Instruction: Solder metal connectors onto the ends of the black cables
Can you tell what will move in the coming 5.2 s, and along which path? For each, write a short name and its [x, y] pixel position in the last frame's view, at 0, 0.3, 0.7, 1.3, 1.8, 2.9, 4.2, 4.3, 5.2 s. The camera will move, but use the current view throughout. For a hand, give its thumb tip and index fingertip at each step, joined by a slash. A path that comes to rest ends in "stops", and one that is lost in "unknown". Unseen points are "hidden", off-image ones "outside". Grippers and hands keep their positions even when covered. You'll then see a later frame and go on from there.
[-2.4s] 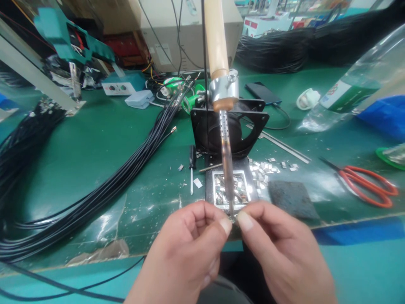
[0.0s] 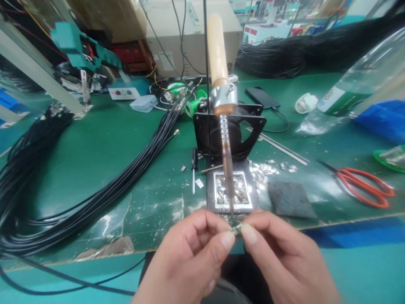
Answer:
small metal connector: [237, 231] [238, 248] [246, 265] outside outside [244, 287] [240, 281] stops
single black cable: [76, 281] [68, 287] outside outside outside outside outside outside outside
short piece of solder wire: [239, 225] [243, 239] [250, 254] [262, 263] [254, 286] [248, 267] [241, 268] stops
left hand: [238, 227]/[229, 244] [239, 248]/[232, 259] [247, 269]/[238, 275] [246, 300]/outside [243, 303]/outside [240, 288]/outside [239, 275]/outside [239, 276]/outside [243, 281]/outside
right hand: [242, 227]/[240, 248] [244, 245]/[242, 265] [253, 252]/[252, 277] [267, 293]/outside outside outside [243, 273]/[242, 295] [242, 272]/[241, 292] [243, 273]/[242, 295]

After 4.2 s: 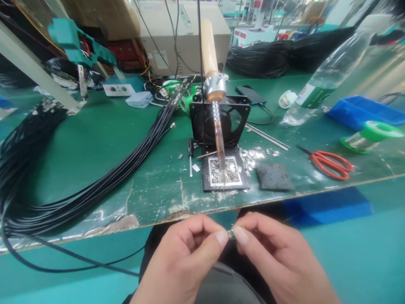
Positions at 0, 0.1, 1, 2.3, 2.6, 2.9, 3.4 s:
small metal connector: [231, 234] [231, 234] [231, 234] [231, 238] [230, 237] [233, 242] [233, 245]
single black cable: [89, 261] [89, 261] [88, 258] [80, 263] [79, 261] [84, 263] [82, 266]
short piece of solder wire: [232, 226] [232, 226] [233, 227] [240, 222] [240, 223] [239, 224] [237, 229]
left hand: [230, 229]/[227, 250] [230, 229]/[227, 249] [233, 231]/[221, 251] [230, 231]/[224, 252] [231, 228]/[225, 247] [235, 237]/[227, 253] [233, 240]/[228, 257]
right hand: [233, 227]/[233, 247] [232, 227]/[232, 245] [233, 228]/[233, 248] [248, 244]/[241, 265] [250, 241]/[240, 257] [244, 244]/[236, 252] [247, 249]/[238, 263]

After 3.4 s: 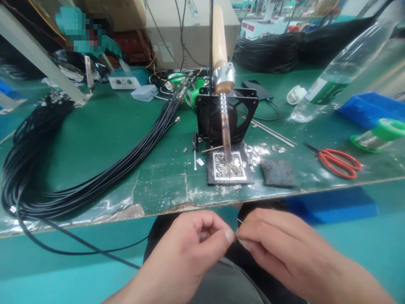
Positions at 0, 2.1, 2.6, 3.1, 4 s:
small metal connector: [236, 236] hidden [236, 226] [230, 226] [232, 227]
single black cable: [92, 247] hidden [75, 241] [79, 240] [88, 239]
dark gray sponge pad: [278, 173] [228, 198] [281, 171] stops
right hand: [250, 241]/[240, 253] [243, 193]/[248, 208] [284, 205]/[278, 206] [233, 220]/[237, 242] [234, 220]/[239, 242]

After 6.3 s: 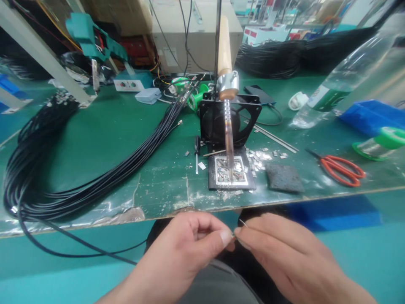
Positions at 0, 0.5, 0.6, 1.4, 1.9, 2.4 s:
small metal connector: [235, 236] [237, 232] [235, 232] [234, 233] [234, 229] [234, 214]
single black cable: [92, 247] [95, 242] [94, 242] [97, 242] [99, 238] [99, 227]
short piece of solder wire: [243, 222] [246, 211] hidden hidden hidden hidden
left hand: [235, 233]/[232, 250] [234, 227]/[231, 244] [236, 226]/[231, 243] [234, 229]/[229, 244] [234, 221]/[230, 239] [231, 207]/[225, 224]
right hand: [260, 245]/[239, 243] [246, 230]/[239, 233] [241, 229]/[237, 241] [236, 229]/[240, 253] [236, 224]/[239, 246] [259, 208]/[246, 207]

